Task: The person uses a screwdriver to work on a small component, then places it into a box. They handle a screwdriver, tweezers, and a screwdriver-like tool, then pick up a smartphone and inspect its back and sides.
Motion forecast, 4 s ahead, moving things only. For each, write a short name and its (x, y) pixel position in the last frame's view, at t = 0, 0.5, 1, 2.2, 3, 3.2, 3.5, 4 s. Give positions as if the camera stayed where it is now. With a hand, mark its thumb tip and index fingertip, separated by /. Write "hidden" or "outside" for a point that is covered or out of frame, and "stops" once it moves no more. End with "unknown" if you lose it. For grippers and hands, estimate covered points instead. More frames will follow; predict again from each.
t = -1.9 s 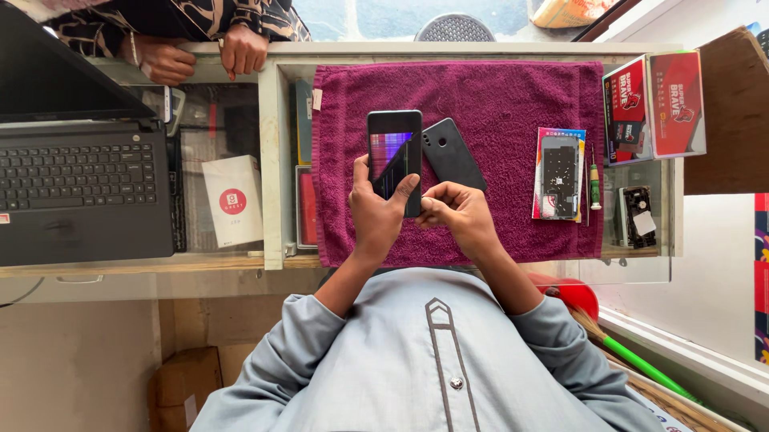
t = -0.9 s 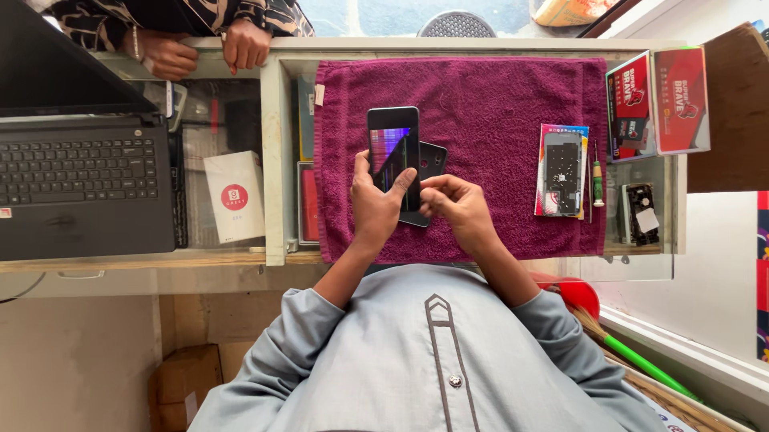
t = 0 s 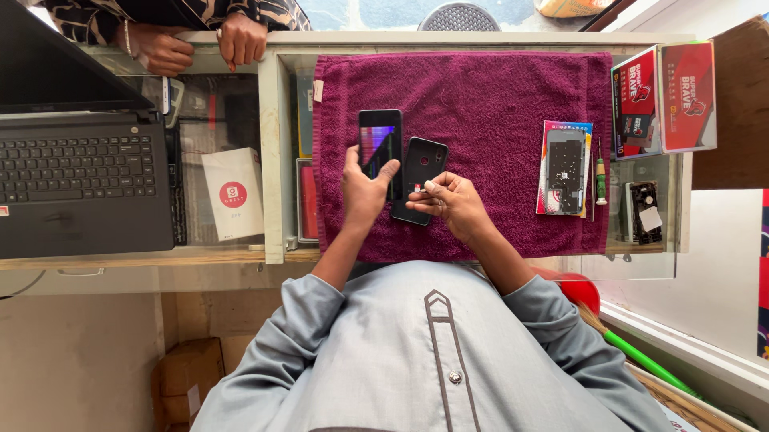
smartphone with damaged purple display: (381, 156) (342, 157) (381, 162) (392, 171) (417, 192) (415, 194) (420, 199) (424, 200)
left hand: (398, 160)/(371, 148) (357, 161)/(341, 151) (390, 164)/(387, 157) (417, 181)/(395, 173) (441, 206)/(416, 188) (439, 207)/(417, 187) (443, 213)/(422, 194) (445, 217)/(418, 191)
right hand: (428, 180)/(429, 185) (431, 179)/(430, 183) (417, 203)/(410, 201) (429, 206)/(427, 208) (442, 178)/(447, 131) (442, 181)/(447, 134) (453, 164)/(448, 135) (463, 161)/(452, 151)

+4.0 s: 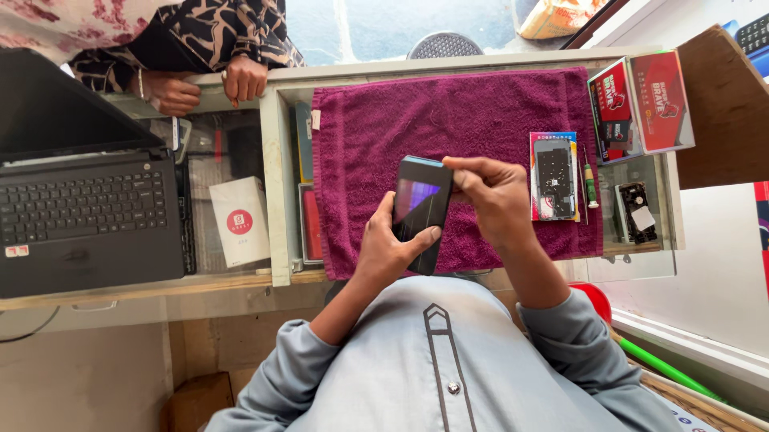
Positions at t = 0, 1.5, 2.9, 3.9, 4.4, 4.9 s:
smartphone with damaged purple display: (421, 212) (418, 249) (403, 208) (392, 211) (395, 216) (395, 222)
left hand: (441, 227)/(414, 204) (429, 276)/(416, 201) (404, 253)/(406, 147) (396, 187)/(374, 158) (389, 188)/(375, 163) (391, 190)/(380, 167)
right hand: (454, 173)/(443, 165) (437, 245)/(428, 217) (450, 238)/(473, 237) (425, 241)/(417, 224) (416, 226)/(408, 214) (413, 223)/(407, 207)

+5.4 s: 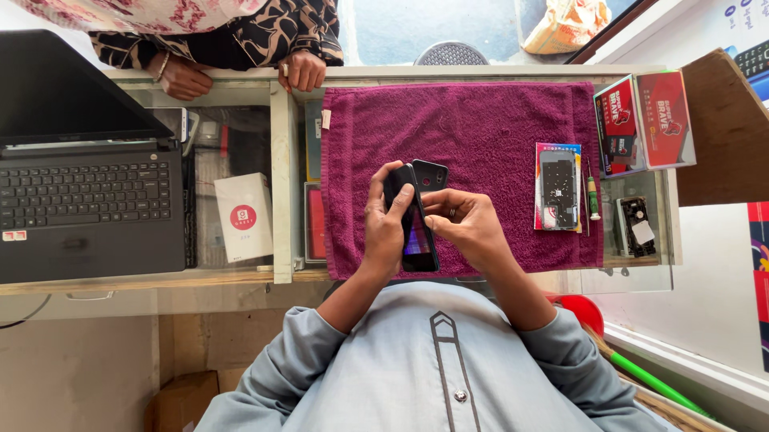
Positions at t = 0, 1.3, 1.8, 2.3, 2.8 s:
smartphone with damaged purple display: (410, 218) (439, 238) (448, 239) (469, 245) (473, 249)
left hand: (408, 188)/(400, 166) (462, 221)/(438, 183) (464, 250)/(465, 200) (479, 268)/(462, 178) (482, 268)/(465, 182)
right hand: (427, 220)/(421, 203) (456, 189)/(447, 183) (479, 219)/(478, 215) (493, 238)/(476, 215) (476, 221)/(461, 216)

